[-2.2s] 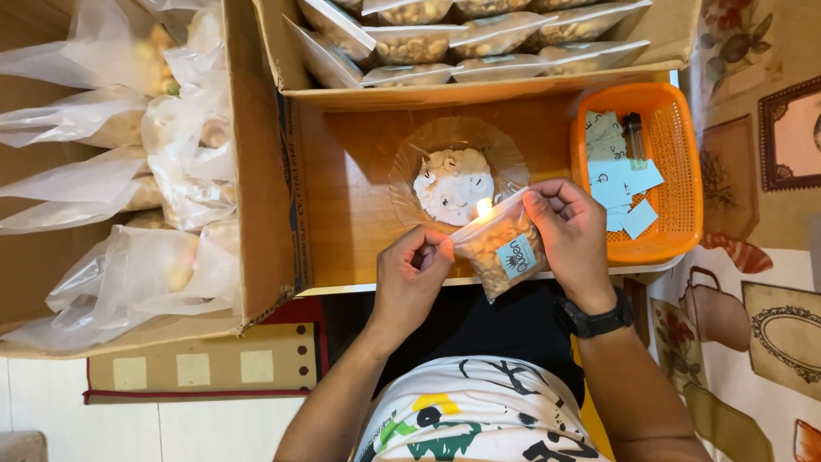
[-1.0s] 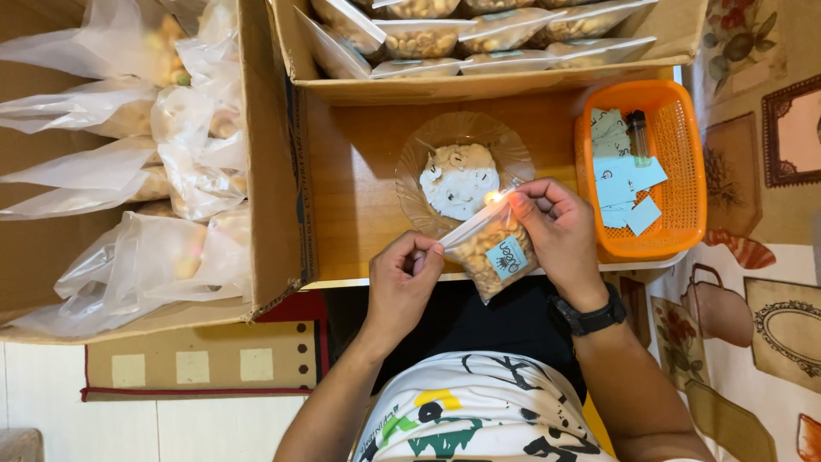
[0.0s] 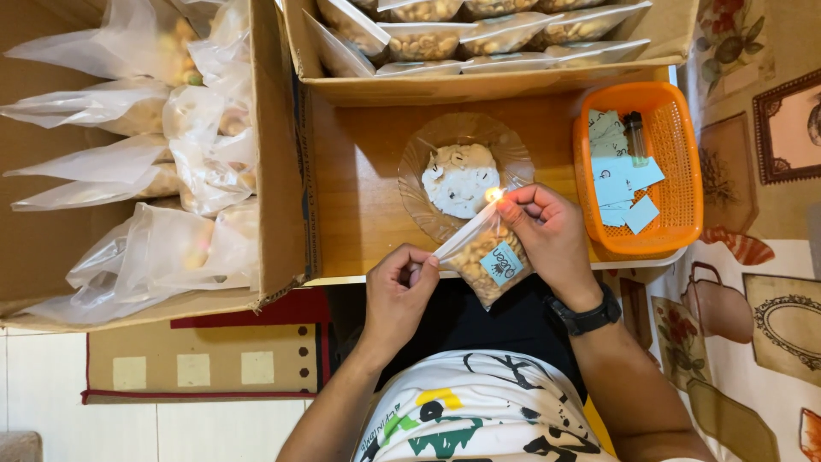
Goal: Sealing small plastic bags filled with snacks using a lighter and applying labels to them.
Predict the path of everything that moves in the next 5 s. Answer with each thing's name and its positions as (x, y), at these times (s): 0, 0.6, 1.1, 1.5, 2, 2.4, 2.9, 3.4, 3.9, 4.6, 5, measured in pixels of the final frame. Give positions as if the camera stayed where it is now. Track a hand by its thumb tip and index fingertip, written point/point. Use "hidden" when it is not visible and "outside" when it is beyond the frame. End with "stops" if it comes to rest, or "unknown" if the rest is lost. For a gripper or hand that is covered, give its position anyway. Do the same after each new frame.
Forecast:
small clear bag of nuts with blue label: (488, 257) (493, 279) (492, 317) (495, 314) (494, 307) (488, 301) (469, 260) (460, 246) (464, 240) (471, 242) (478, 247)
left hand: (433, 263)/(436, 265) (470, 268)/(474, 258) (484, 315)/(489, 318) (483, 303)/(491, 308) (484, 290)/(495, 290) (487, 287)/(497, 282) (443, 219)/(443, 213) (437, 192)/(440, 192) (445, 182)/(448, 181) (454, 186)/(457, 185) (460, 191)/(463, 191)
right hand: (498, 198)/(499, 205) (515, 234)/(515, 235) (484, 308)/(482, 297) (507, 289)/(497, 284) (536, 271)/(515, 274) (508, 277)/(505, 268) (510, 224)/(508, 227) (503, 218)/(502, 225) (511, 216)/(510, 222) (521, 222)/(516, 226) (527, 228)/(521, 232)

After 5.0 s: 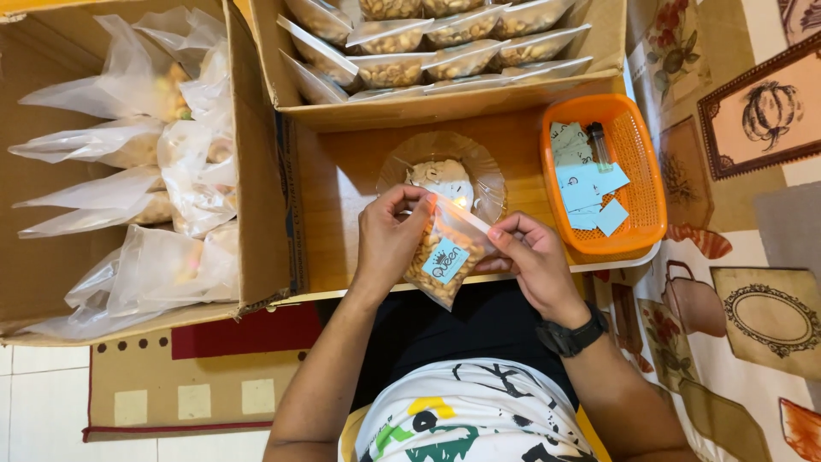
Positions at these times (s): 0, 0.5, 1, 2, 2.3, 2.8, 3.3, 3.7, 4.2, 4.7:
small clear bag of nuts with blue label: (448, 252) (454, 256) (460, 261) (463, 279) (457, 284) (432, 296) (432, 307) (426, 305) (431, 294) (437, 293)
left hand: (427, 199)/(430, 200) (437, 203)/(439, 202) (446, 207)/(445, 207) (449, 248)/(449, 245) (455, 267)/(453, 263) (443, 283)/(438, 275) (440, 291)/(437, 286) (437, 296)/(432, 289) (437, 286)/(441, 278) (424, 286)/(429, 284)
right hand: (492, 231)/(489, 236) (498, 238)/(495, 242) (505, 244)/(501, 248) (491, 279)/(488, 256) (466, 277)/(467, 266) (444, 283)/(438, 281) (435, 293)/(428, 291) (435, 295)/(429, 296) (445, 286)/(443, 284) (451, 284)/(455, 281)

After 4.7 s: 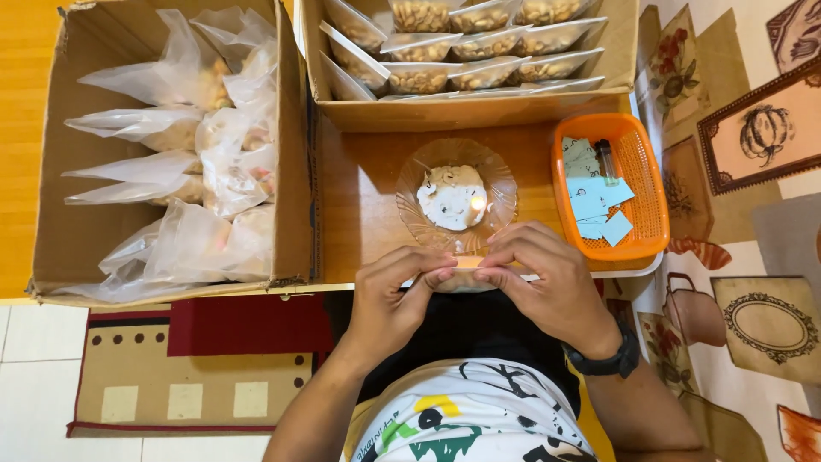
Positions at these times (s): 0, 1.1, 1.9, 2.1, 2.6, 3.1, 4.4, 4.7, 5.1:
small clear bag of nuts with blue label: (464, 276) (473, 271) (496, 243) (495, 243) (492, 240) (487, 242) (480, 254) (479, 257) (475, 270)
left hand: (454, 268)/(458, 265) (439, 245)/(445, 240) (459, 233)/(458, 238) (458, 232)/(456, 238) (453, 230)/(451, 243) (449, 236)/(445, 245) (438, 255)/(434, 263) (437, 261)/(434, 267) (459, 264)/(452, 241)
right hand: (478, 268)/(482, 266) (517, 247)/(505, 238) (511, 199)/(504, 202) (509, 198)/(507, 201) (503, 193)/(500, 198) (497, 197)/(495, 200) (482, 206)/(482, 212) (477, 208)/(478, 216) (475, 229)/(476, 232)

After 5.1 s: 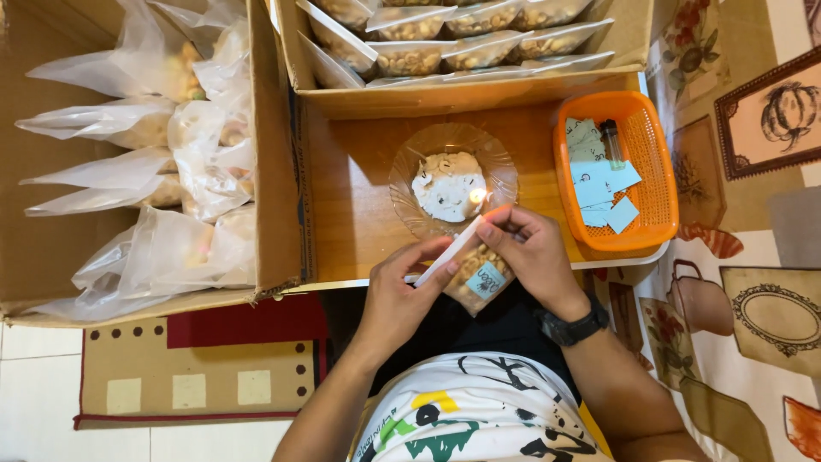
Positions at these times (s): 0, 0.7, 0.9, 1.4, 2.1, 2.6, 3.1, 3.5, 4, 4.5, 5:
small clear bag of nuts with blue label: (473, 269) (476, 293) (472, 290) (469, 293) (462, 273) (447, 242) (450, 236) (455, 239) (463, 240) (468, 244) (475, 247)
left hand: (457, 264)/(448, 239) (469, 285)/(473, 287) (464, 284)/(471, 286) (457, 286)/(461, 290) (437, 252)/(438, 215) (432, 229)/(419, 184) (433, 222)/(422, 176) (439, 224)/(428, 177) (448, 226)/(436, 178) (456, 230)/(444, 182) (463, 233)/(451, 186)
right hand: (472, 226)/(474, 227) (473, 272)/(469, 270) (478, 269)/(476, 263) (506, 263)/(477, 263) (494, 239)/(493, 241) (488, 208)/(485, 215) (491, 204)/(488, 212) (495, 205)/(494, 213) (503, 211)/(500, 215) (508, 215)/(504, 219) (514, 220)/(511, 223)

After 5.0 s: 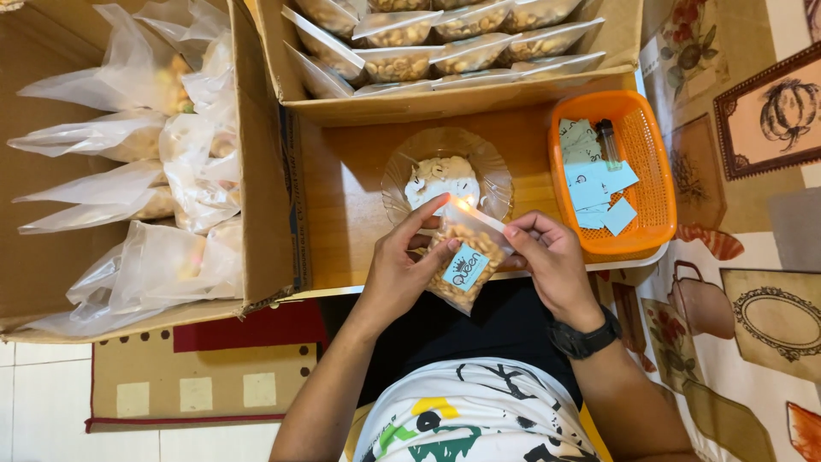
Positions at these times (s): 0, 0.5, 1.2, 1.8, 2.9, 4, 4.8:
small clear bag of nuts with blue label: (467, 257) (476, 261) (481, 280) (459, 304) (445, 318) (438, 293) (446, 299)
left hand: (454, 243)/(442, 195) (462, 249)/(451, 199) (475, 278)/(463, 223) (457, 292)/(455, 280) (452, 313)/(454, 303) (437, 288)/(409, 236) (433, 288)/(437, 280)
right hand: (507, 228)/(504, 231) (516, 232)/(511, 235) (522, 251)/(515, 253) (471, 293)/(466, 286) (450, 308)/(445, 308) (447, 288)/(447, 285) (480, 271)/(483, 267)

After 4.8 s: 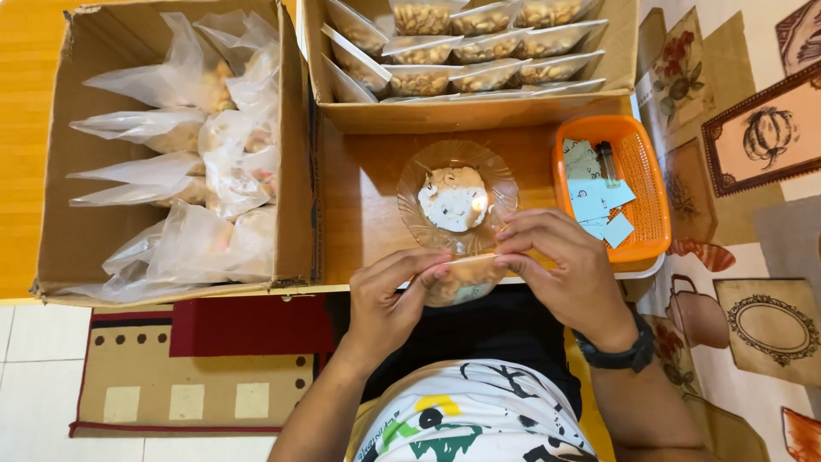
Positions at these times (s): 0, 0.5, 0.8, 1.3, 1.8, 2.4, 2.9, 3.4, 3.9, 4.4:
small clear bag of nuts with blue label: (462, 278) (475, 274) (488, 268) (496, 241) (495, 239) (489, 245) (486, 251) (485, 256) (482, 265) (478, 287)
left hand: (451, 267)/(455, 260) (441, 255)/(448, 253) (457, 247)/(461, 242) (461, 229)/(457, 244) (455, 227)/(448, 246) (448, 237)/(441, 258) (443, 248)/(439, 268) (443, 259)/(436, 277) (460, 260)/(462, 249) (470, 281)/(474, 279)
right hand: (494, 255)/(496, 251) (543, 224)/(523, 220) (523, 227)/(511, 229) (510, 197)/(510, 203) (507, 192)/(505, 199) (496, 196)/(494, 202) (490, 201)/(490, 207) (481, 204)/(483, 214) (480, 223)/(481, 229) (466, 280)/(470, 270)

